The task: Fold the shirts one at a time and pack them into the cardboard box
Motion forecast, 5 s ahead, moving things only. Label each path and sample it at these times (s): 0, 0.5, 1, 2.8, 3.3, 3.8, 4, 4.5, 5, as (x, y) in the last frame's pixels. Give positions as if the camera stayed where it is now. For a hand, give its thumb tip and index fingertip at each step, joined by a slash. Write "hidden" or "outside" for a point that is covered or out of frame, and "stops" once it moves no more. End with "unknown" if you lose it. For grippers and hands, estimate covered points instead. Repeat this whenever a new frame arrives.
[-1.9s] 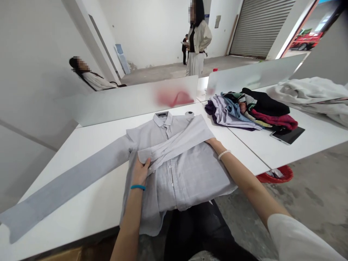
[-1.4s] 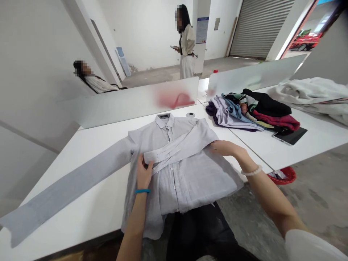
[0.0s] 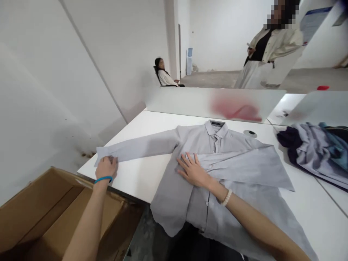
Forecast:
left hand: (119, 157)/(115, 157) (105, 159)/(99, 161) (183, 151)/(186, 143) (185, 146)/(186, 141) unknown
right hand: (178, 171)/(177, 158) (179, 171)/(176, 160) (204, 143)/(194, 143) (252, 159)/(251, 152) (258, 146)/(256, 141) (258, 151)/(257, 145) (257, 154)/(257, 147) (251, 150)/(252, 143) (243, 154)/(245, 146)

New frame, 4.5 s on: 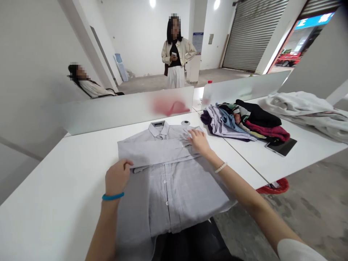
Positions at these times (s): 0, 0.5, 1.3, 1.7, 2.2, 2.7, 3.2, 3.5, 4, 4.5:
left hand: (130, 162)/(135, 162) (132, 156)/(127, 150) (134, 145)/(128, 141) (138, 164)/(134, 154) (147, 193)/(143, 178) (142, 191)/(137, 177) (142, 178)/(139, 167) (142, 178)/(140, 170) (143, 212)/(138, 191) (138, 212)/(134, 193)
right hand: (187, 138)/(186, 132) (184, 143)/(184, 136) (190, 133)/(192, 128) (189, 144)/(187, 136) (167, 154)/(164, 146) (159, 145)/(161, 138) unknown

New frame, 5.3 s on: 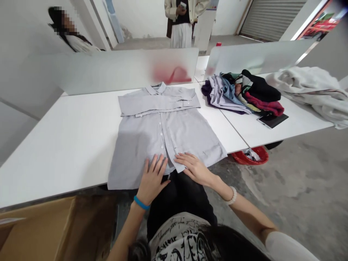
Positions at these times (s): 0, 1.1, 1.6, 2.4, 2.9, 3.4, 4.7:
left hand: (168, 175)/(168, 159) (159, 164)/(165, 155) (173, 171)/(178, 161) (161, 115)/(162, 117) (159, 113)/(158, 111) (161, 116)/(162, 111) (123, 180)/(128, 177)
right hand: (183, 168)/(173, 160) (186, 148)/(186, 152) (192, 148)/(187, 148) (175, 177)/(170, 174) (178, 177)/(170, 174) (201, 162)/(197, 153) (217, 157)/(219, 157)

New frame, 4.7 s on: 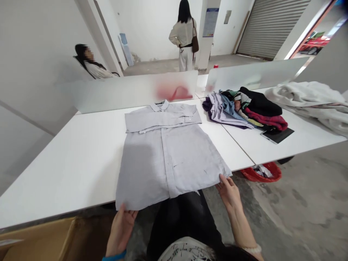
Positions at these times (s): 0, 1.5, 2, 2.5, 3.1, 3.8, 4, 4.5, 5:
light grey button-up shirt: (164, 146) (166, 150) (164, 139) (164, 138) (164, 135) (163, 136) (163, 136) (164, 135) (162, 137)
left hand: (125, 199)/(130, 195) (119, 164)/(123, 155) (148, 126)/(146, 123) (145, 145)/(145, 135) (169, 160)/(167, 146) (147, 162)/(145, 148) (143, 159)/(145, 150) (136, 158)/(140, 147) (127, 162)/(135, 150)
right hand: (221, 175)/(223, 175) (221, 141)/(216, 144) (175, 121)/(177, 120) (187, 134)/(185, 126) (169, 158)/(164, 143) (178, 157)/(174, 142) (157, 162)/(151, 149) (157, 151)/(149, 145) (206, 142)/(197, 133)

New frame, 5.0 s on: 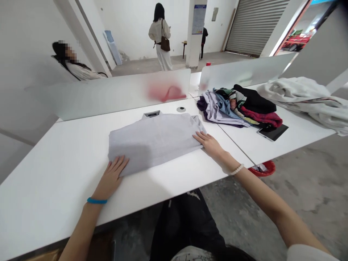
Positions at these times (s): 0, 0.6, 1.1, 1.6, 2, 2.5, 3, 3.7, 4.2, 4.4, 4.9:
light grey button-up shirt: (157, 142) (170, 163) (169, 163) (175, 165) (176, 166) (155, 165) (141, 172) (142, 173) (144, 176) (145, 174) (145, 177)
left hand: (120, 173)/(128, 159) (132, 210)/(134, 180) (180, 143)/(175, 134) (186, 146)/(180, 136) (185, 146)/(180, 136) (128, 136)/(137, 134) (120, 152)/(112, 144) (121, 153)/(116, 145) (153, 135)/(151, 133) (155, 133)/(155, 134) (153, 127)/(154, 125)
right hand: (204, 145)/(194, 135) (232, 174)/(233, 165) (234, 172)/(224, 178) (232, 176)/(232, 181) (228, 163)/(228, 160) (168, 139)/(171, 129) (113, 218)/(111, 205) (168, 197)/(160, 190) (166, 174)/(169, 161) (174, 175)/(170, 163) (172, 188)/(170, 170)

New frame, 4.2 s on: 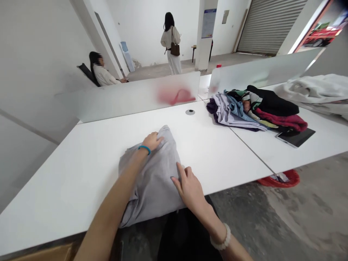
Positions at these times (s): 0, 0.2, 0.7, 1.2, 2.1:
left hand: (162, 137)/(159, 136) (164, 136)/(163, 136) (162, 129)/(162, 127) (171, 130)/(171, 126) (132, 209)/(134, 195)
right hand: (174, 177)/(177, 164) (182, 179)/(178, 166) (180, 192)/(178, 174) (193, 210)/(177, 198) (184, 202)/(188, 182)

